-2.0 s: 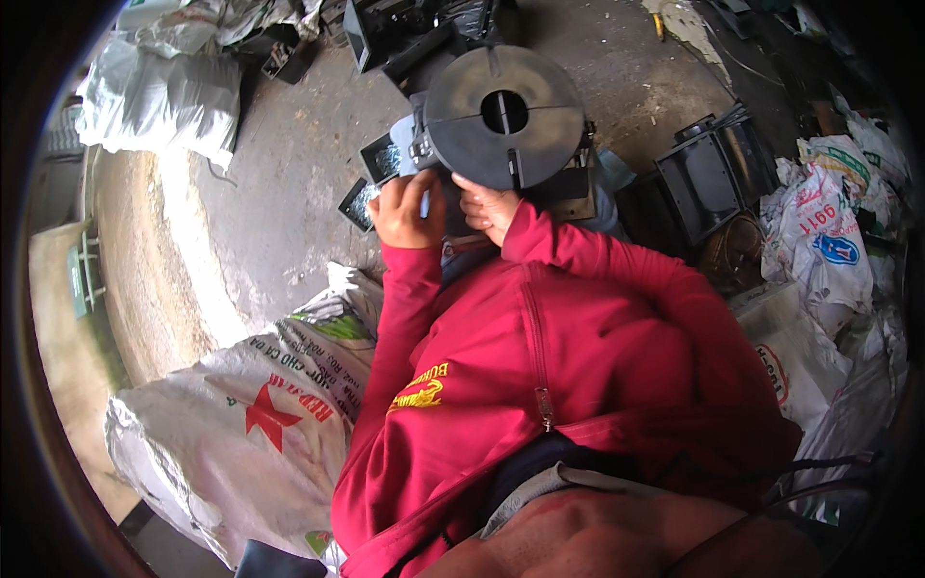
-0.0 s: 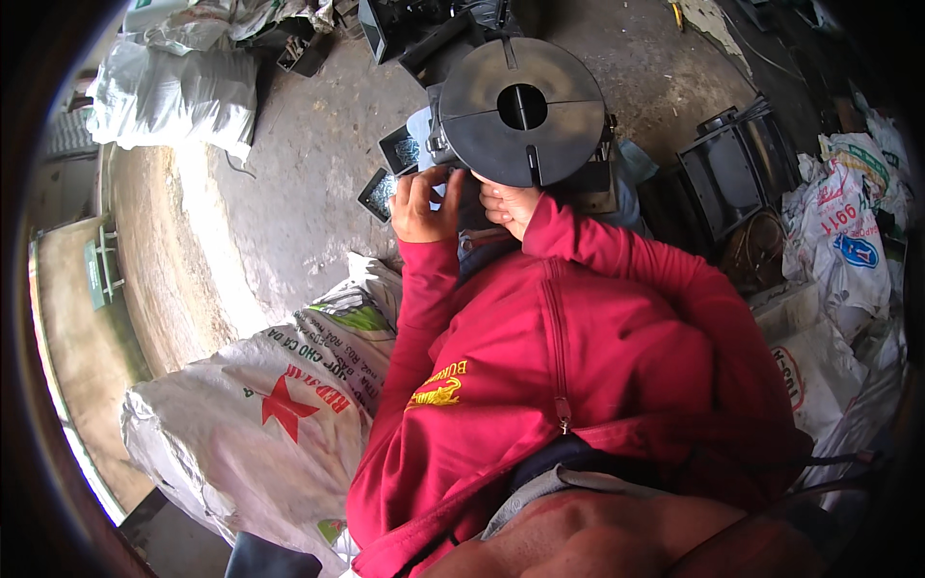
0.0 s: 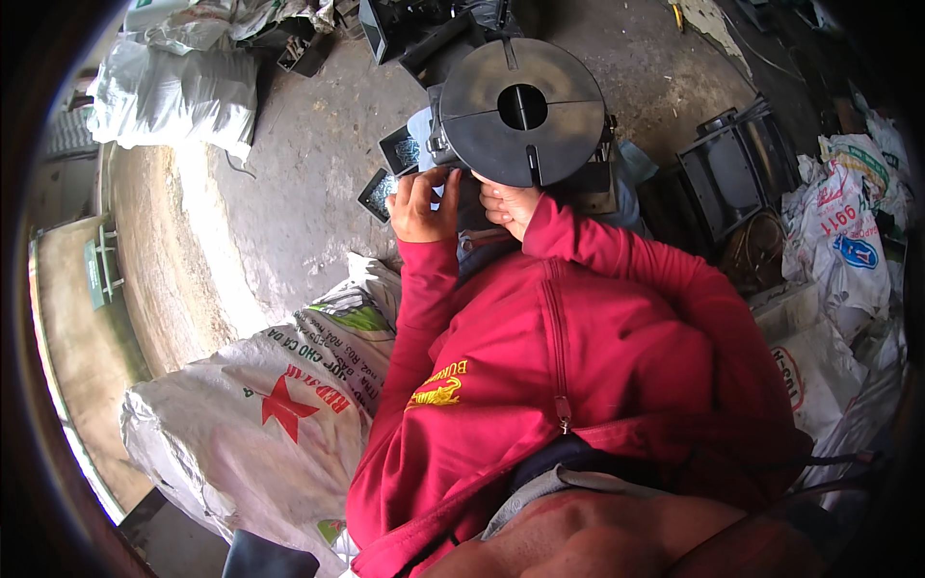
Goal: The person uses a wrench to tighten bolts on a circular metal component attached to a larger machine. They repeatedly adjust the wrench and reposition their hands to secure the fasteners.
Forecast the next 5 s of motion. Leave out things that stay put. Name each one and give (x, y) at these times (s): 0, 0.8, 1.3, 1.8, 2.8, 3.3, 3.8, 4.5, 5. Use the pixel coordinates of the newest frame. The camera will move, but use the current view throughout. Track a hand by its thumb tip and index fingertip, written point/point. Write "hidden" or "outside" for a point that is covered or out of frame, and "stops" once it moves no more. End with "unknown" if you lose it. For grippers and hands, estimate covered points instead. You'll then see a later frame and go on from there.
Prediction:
black metal assembly with slotted round disc: (520, 136) (517, 128) (514, 125) (515, 128) (522, 122) stops
silver combination wrench: (490, 237) (490, 237) (490, 237) (490, 237) hidden hidden (480, 258) (489, 203) (445, 206)
left hand: (455, 182)/(445, 174) (448, 171)/(444, 163) (442, 172)/(435, 162) (454, 174)/(445, 164) (502, 239)/(499, 231) (481, 242)/(474, 233) (481, 238)/(480, 240) (488, 207)/(493, 203) (443, 204)/(453, 213)

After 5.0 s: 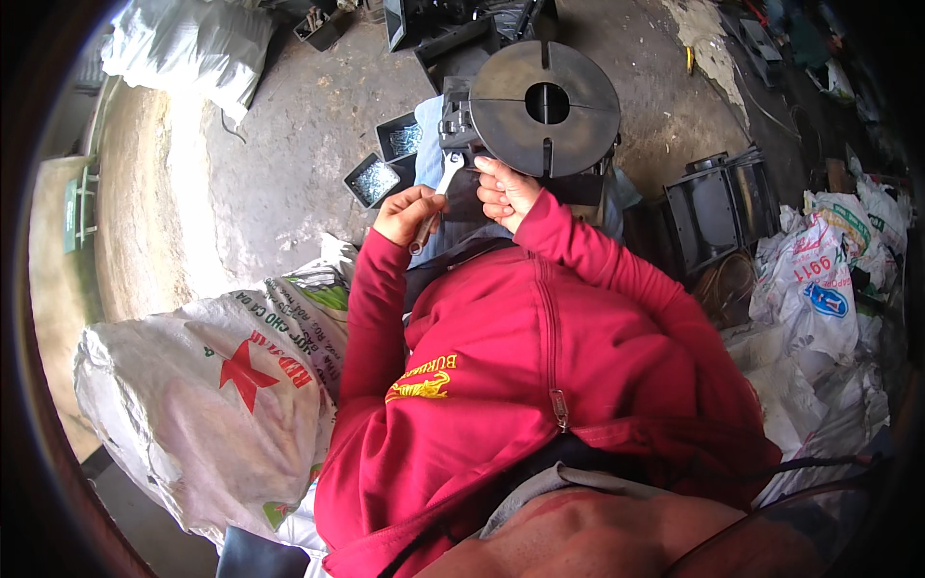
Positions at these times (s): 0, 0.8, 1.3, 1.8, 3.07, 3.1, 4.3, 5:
silver combination wrench: (435, 201) (440, 201) (475, 210) (423, 188) (564, 213) (562, 215) (542, 189) (522, 231)
left hand: (435, 198)/(442, 209) (442, 191)/(449, 203) (475, 200)/(483, 210) (424, 190)/(426, 203) (556, 215)/(570, 199) (555, 215)/(570, 199) (551, 194)/(549, 190) (527, 250)/(522, 241)
right hand: (481, 159)/(496, 173) (480, 161)/(492, 174) (478, 158)/(496, 180) (482, 163)/(484, 176) (575, 188)/(549, 187) (574, 188)/(549, 187) (563, 199)/(551, 193) (593, 176)/(582, 177)

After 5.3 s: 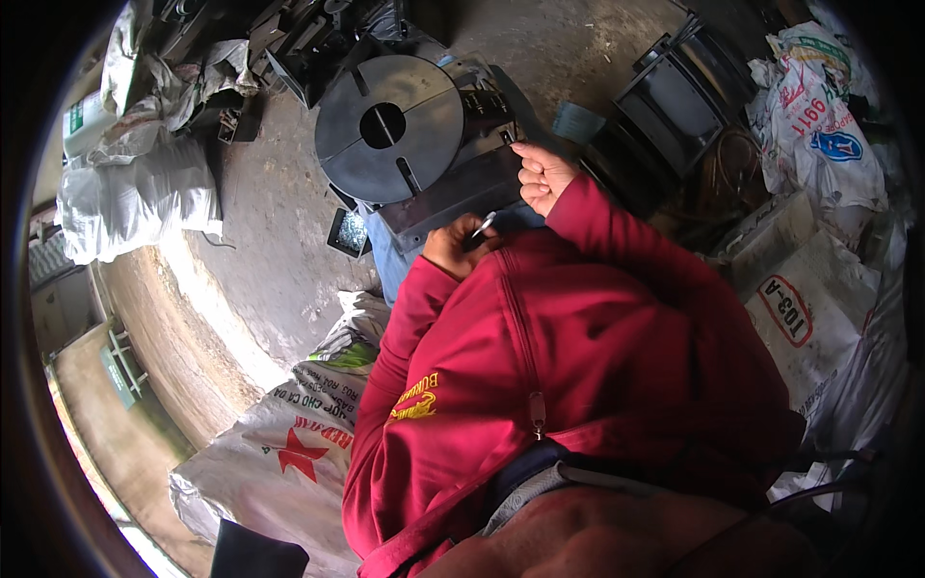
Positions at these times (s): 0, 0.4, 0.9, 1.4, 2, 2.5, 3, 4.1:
black metal assembly with slotted round disc: (426, 142) (423, 142) (410, 135) (410, 134) (412, 138) (401, 157) (402, 152) (403, 144)
silver combination wrench: (477, 233) (481, 239) (480, 192) (491, 168) (504, 169) (491, 185) (483, 187) (500, 173)
left hand: (494, 244)/(486, 239) (486, 255)/(489, 242) (491, 164)/(496, 148) (489, 158)/(496, 140) (488, 160)/(501, 142) (474, 185)/(484, 164) (470, 183)/(481, 156) (483, 172)/(490, 149)
right hand: (518, 144)/(516, 148) (525, 131)/(514, 149) (519, 134)/(522, 149) (511, 138)/(523, 157) (498, 142)/(491, 158) (487, 160)/(493, 182) (489, 156)/(489, 172) (500, 151)/(490, 157)

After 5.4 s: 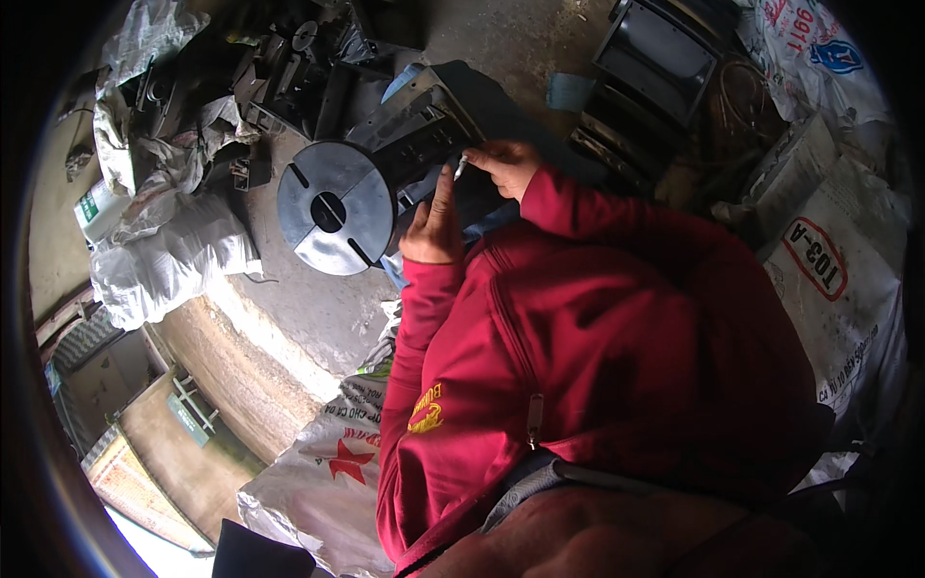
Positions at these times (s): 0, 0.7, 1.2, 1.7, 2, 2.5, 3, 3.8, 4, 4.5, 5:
left hand: (440, 211)/(441, 176) (440, 206)/(435, 176) (460, 179)/(453, 157) (461, 173)/(449, 158) (470, 177)/(458, 163) (464, 171)/(455, 162) (457, 174)/(446, 159) (435, 209)/(434, 179) (440, 209)/(434, 178) (435, 206)/(431, 173) (454, 198)/(445, 172)

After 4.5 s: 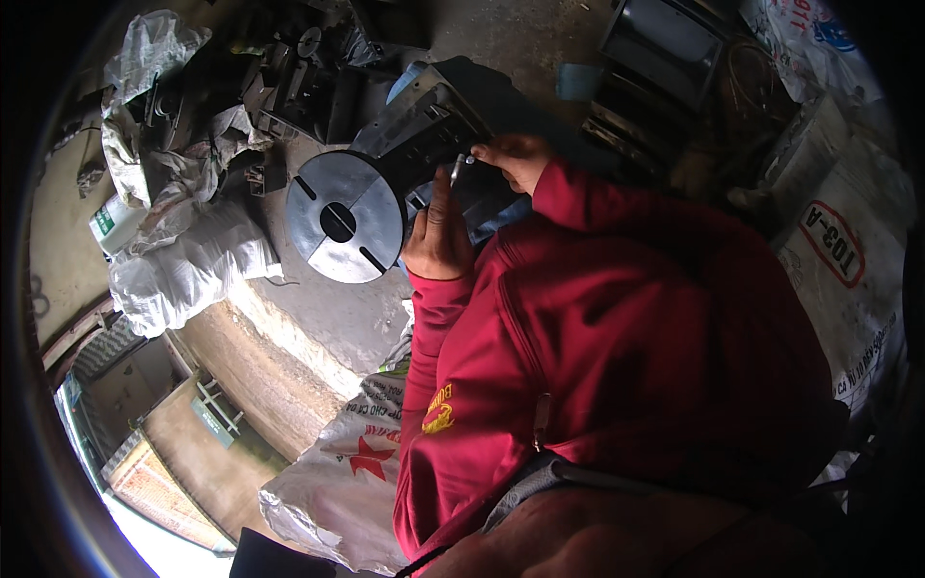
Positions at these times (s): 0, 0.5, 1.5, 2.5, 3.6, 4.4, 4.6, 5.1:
silver combination wrench: (454, 176) (465, 180) (484, 170) (490, 167) (487, 172) (490, 174) (492, 167) (500, 167)
left hand: (446, 202)/(439, 170) (465, 194)/(453, 168) (478, 168)/(466, 154) (476, 165)/(465, 156) (474, 176)/(469, 160) (481, 179)/(466, 162) (487, 173)/(469, 155) (487, 172)/(476, 156)
right hand: (475, 149)/(485, 160) (477, 150)/(488, 161) (489, 149)/(493, 159) stops

